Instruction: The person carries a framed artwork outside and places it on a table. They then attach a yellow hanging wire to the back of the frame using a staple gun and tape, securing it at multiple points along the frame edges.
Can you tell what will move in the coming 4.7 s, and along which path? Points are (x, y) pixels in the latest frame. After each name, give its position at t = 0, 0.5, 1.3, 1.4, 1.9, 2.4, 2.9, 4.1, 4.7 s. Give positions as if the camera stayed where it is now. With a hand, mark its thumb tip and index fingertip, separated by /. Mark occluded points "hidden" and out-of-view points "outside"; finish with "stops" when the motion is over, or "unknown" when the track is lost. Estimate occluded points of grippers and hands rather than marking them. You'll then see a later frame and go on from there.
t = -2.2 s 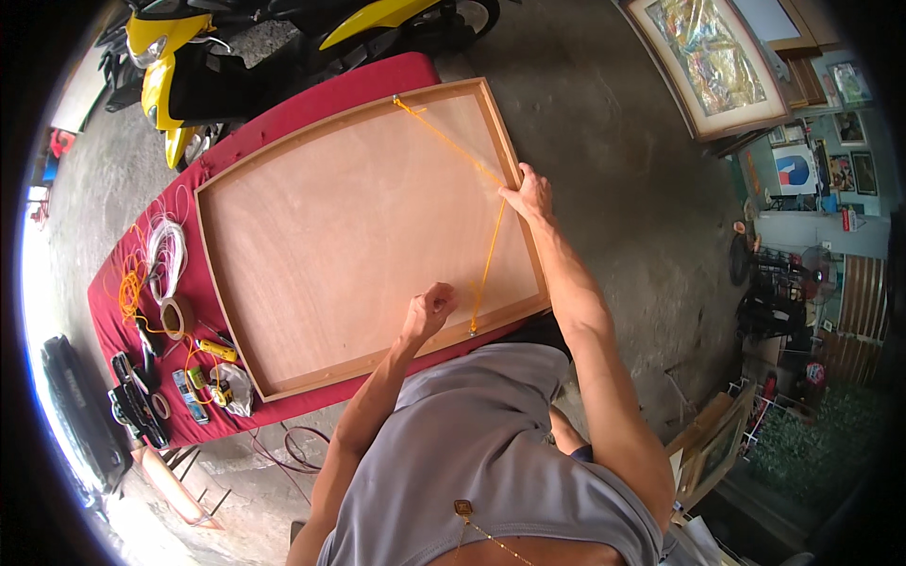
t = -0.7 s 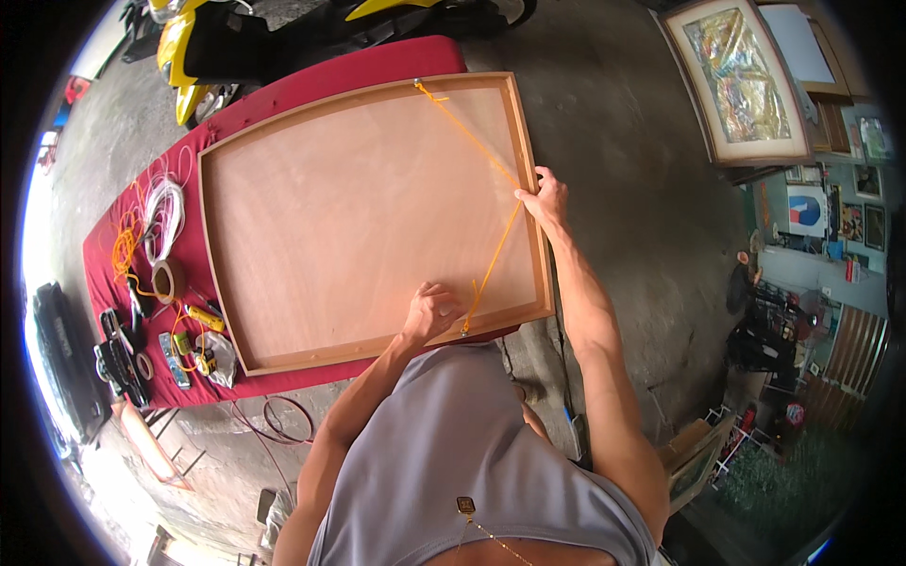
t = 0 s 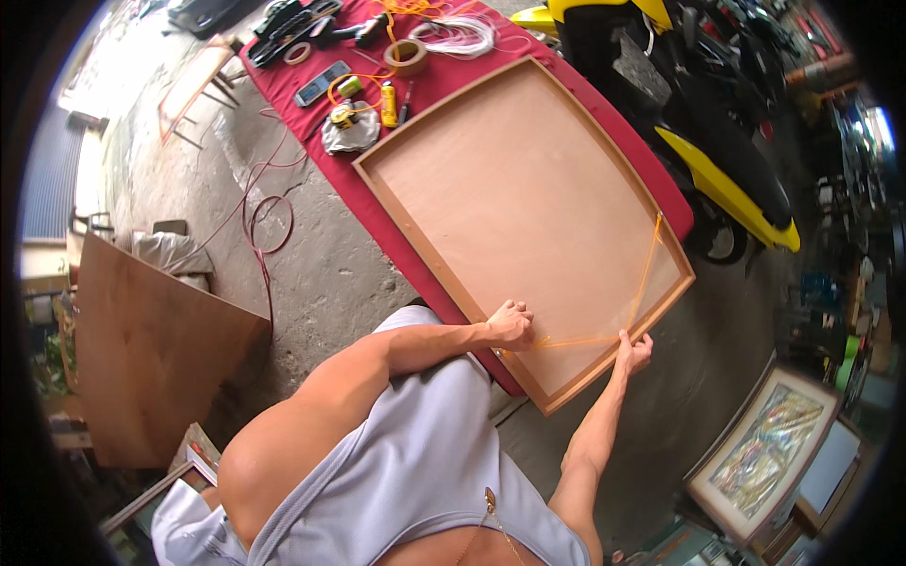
yellow hanging cord: (624, 334) (638, 319) hidden hidden hidden hidden hidden (435, 258) (594, 319)
small piece of masking tape: hidden hidden hidden hidden hidden hidden (268, 38) (264, 259) (410, 328)
small piece of masking tape: hidden hidden hidden hidden hidden hidden (282, 27) (270, 289) (434, 365)
left hand: (526, 349)/(524, 343) (422, 262)/(421, 256) (244, 258)/(247, 264) (239, 240)/(243, 242) (209, 132)/(212, 137) (223, 78)/(226, 81) (219, 94)/(221, 97) (302, 151)/(308, 149) (509, 318)/(519, 313)
right hand: (622, 332)/(643, 335) (627, 313)/(635, 318) (259, 47)/(260, 51) (265, 32)/(269, 36) (278, 35)/(292, 42) (266, 51)/(268, 54) (265, 36)/(283, 33) (259, 257)/(271, 286) (409, 328)/(429, 361)

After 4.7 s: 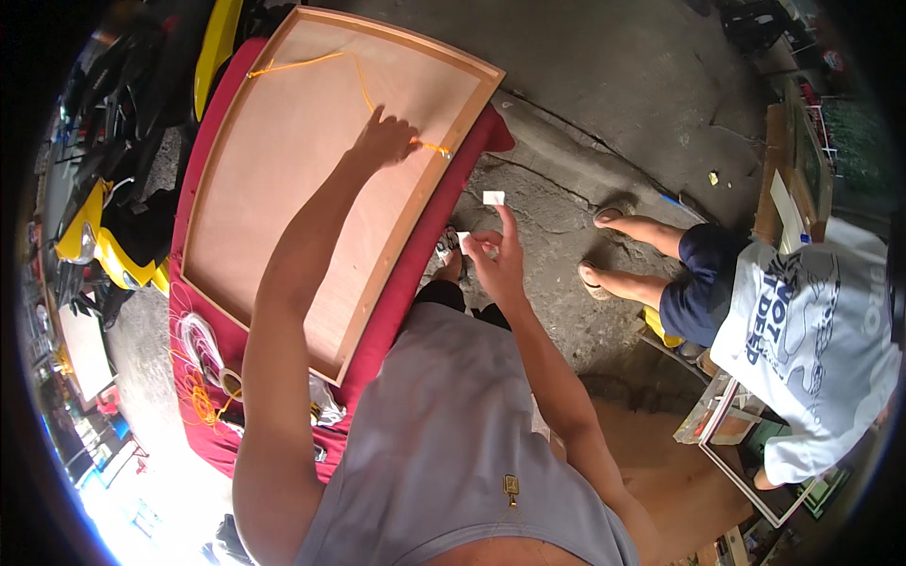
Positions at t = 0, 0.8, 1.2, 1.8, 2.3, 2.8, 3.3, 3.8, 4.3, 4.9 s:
yellow hanging cord: (354, 59) (315, 71) (310, 73) (310, 74) (299, 79) (303, 79) (309, 61) (317, 46) (307, 55) (334, 98)
small piece of masking tape: (464, 242) (408, 159) (403, 159) (400, 153) (405, 152) (404, 151) (407, 141) (406, 124) hidden hidden
small piece of masking tape: (494, 198) (440, 126) (431, 128) (395, 118) (417, 113) (423, 102) (407, 89) (392, 76) (393, 98) (416, 149)
left hand: (415, 146)/(407, 139) (396, 150)/(393, 153) (396, 150)/(393, 153) (394, 147)/(390, 155) (395, 152)/(393, 153) (394, 146)/(395, 157) (395, 133)/(396, 147) (400, 123)/(400, 130) (401, 129)/(402, 140) (278, 65)/(276, 85)
right hand: (465, 243)/(493, 205) (411, 153)/(437, 135) (402, 152)/(431, 135) (407, 152)/(400, 114) (412, 155)/(421, 114) (409, 146)/(424, 108) (411, 126)/(414, 89) (405, 118)/(397, 69) (417, 124)/(398, 90) (442, 164)/(409, 134)

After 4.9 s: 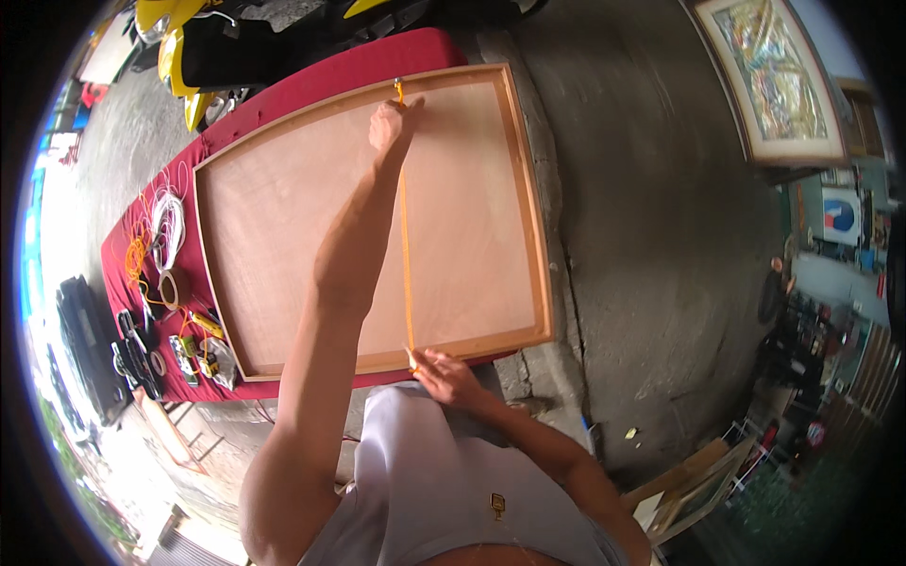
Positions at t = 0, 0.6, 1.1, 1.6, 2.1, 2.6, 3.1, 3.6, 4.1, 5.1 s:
yellow hanging cord: (405, 233) (436, 222) (426, 208) (426, 205) (421, 204) (422, 205) stops
small piece of masking tape: (409, 354) (443, 139) (405, 116) (398, 114) (381, 112) (382, 109) (382, 107) (386, 111) hidden hidden
left hand: (415, 102)/(398, 112) (384, 117)/(389, 123) (385, 118)/(387, 122) (380, 118)/(385, 122) stops
right hand: (416, 375)/(413, 349) (445, 142)/(447, 147) (392, 104)/(398, 118) (394, 102)/(406, 98) (391, 111)/(386, 107) (392, 108)/(385, 105) (382, 101)/(365, 79) (396, 110)/(384, 92) (379, 104)/(357, 92) (386, 106)/(369, 99)

